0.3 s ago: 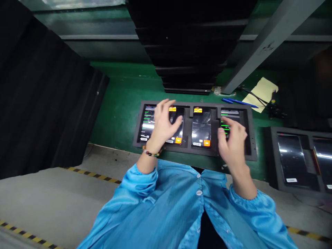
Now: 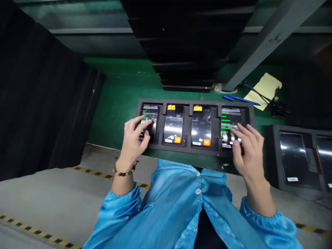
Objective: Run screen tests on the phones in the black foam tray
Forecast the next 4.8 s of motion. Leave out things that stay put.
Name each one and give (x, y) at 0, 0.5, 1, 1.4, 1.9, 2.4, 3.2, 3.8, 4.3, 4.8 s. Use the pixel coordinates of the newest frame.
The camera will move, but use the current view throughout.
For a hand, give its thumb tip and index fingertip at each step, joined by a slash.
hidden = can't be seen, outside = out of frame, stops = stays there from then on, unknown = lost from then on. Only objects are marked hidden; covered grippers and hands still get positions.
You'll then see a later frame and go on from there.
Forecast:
left hand: (147, 131)/(151, 121) (160, 137)/(166, 126) (165, 131)/(173, 120) (167, 127)/(174, 114) (135, 123)/(138, 112) (131, 125)/(136, 118) (166, 139)/(170, 133) (147, 125)/(146, 116) (142, 123)/(139, 112) (138, 124)/(136, 114)
right hand: (234, 143)/(231, 131) (226, 147)/(219, 134) (209, 136)/(201, 126) (207, 131)/(201, 122) (234, 134)/(231, 121) (236, 135)/(236, 123) (238, 135)/(235, 126) (239, 143)/(232, 136) (207, 143)/(200, 135) (183, 140)/(176, 129)

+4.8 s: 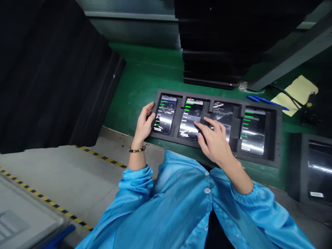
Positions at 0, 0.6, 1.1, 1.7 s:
right hand: (200, 136)/(194, 123) (270, 141)/(267, 128) (271, 140)/(271, 126) (254, 148)/(246, 137)

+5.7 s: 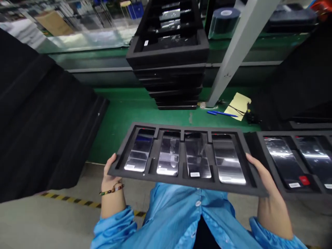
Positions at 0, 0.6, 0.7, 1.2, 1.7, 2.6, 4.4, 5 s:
black foam tray: (184, 158) (181, 141) stops
black smartphone with white label: (140, 150) (147, 140) (147, 141) (146, 143) (144, 146) (151, 147) stops
black smartphone with white label: (169, 153) (170, 143) (170, 143) (170, 143) (170, 143) (167, 147) (173, 146) (173, 146)
black smartphone with white label: (197, 155) (192, 142) (192, 142) (192, 142) (192, 142) (192, 146) (195, 143) (195, 143)
black smartphone with white label: (228, 159) (214, 140) (214, 140) (215, 141) (217, 146) (217, 143) stops
blue pen: (225, 114) (225, 114) (225, 114) (225, 114) (225, 114) (225, 114) (252, 164) (254, 165)
left hand: (117, 150)/(127, 153) (154, 143)/(149, 133) (158, 143)/(154, 132) (154, 141)/(153, 131) (151, 143)/(150, 134) (175, 147)/(174, 136) unknown
right hand: (246, 153)/(238, 157) (211, 145)/(216, 133) (206, 145)/(212, 134) (209, 142)/(214, 132) (212, 147)/(216, 137) (188, 152)/(192, 142) (231, 156)/(244, 169) (232, 158)/(246, 170)

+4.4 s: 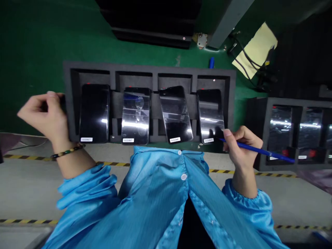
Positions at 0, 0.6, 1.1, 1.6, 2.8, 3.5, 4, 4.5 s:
blue pen: (257, 150) (254, 149) (256, 148) (258, 159) (211, 154) (187, 152) (187, 148) (191, 148)
right hand: (224, 132)/(235, 146) (223, 133)/(236, 147) (225, 132)/(237, 146) (220, 140)/(231, 151) (191, 137)/(201, 150) (164, 138)/(177, 148) (164, 134)/(179, 145) (167, 133)/(180, 145)

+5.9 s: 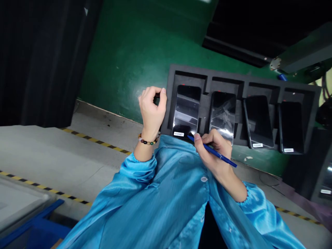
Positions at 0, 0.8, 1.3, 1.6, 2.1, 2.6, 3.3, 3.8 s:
black foam tray: (240, 111) (230, 110) (217, 112) (226, 113) stops
black smartphone with white label: (187, 112) (183, 108) (165, 99) (170, 105) (168, 104) (168, 99) stops
black smartphone with white label: (223, 116) (226, 116) (219, 117) (219, 117) (219, 117) (220, 121) (212, 119) (213, 119)
black smartphone with white label: (258, 122) (259, 122) (249, 127) (249, 127) (249, 127) (245, 127) (238, 126) (240, 127)
black smartphone with white label: (291, 127) (297, 129) (260, 138) (267, 134) (262, 131) stops
blue pen: (213, 151) outside (299, 91) stops
left hand: (163, 91)/(164, 98) (168, 96)/(165, 81) (157, 88)/(156, 67) (175, 108)/(171, 86) (182, 103)/(185, 87) (217, 116)/(216, 98) (217, 115)/(216, 98) (222, 116)/(217, 98)
right hand: (195, 137)/(206, 148) outside (307, 92)/(320, 95) (263, 139)/(281, 125) (258, 135)/(276, 127) (228, 133)/(246, 119) (226, 129)/(246, 117) (227, 134)/(245, 122)

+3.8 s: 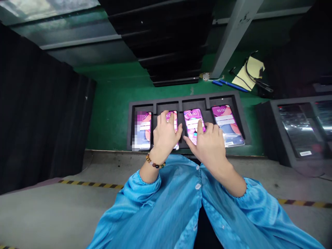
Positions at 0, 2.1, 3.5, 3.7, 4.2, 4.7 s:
left hand: (180, 124)/(174, 114) (125, 118)/(134, 112) (180, 126)/(182, 117) (171, 121)/(173, 112) (159, 130)/(163, 121) (161, 123)/(165, 113)
right hand: (188, 136)/(201, 121) (236, 116)/(232, 105) (195, 124)/(192, 116) (200, 120)/(196, 113) (200, 131)/(195, 123) (197, 121)/(193, 115)

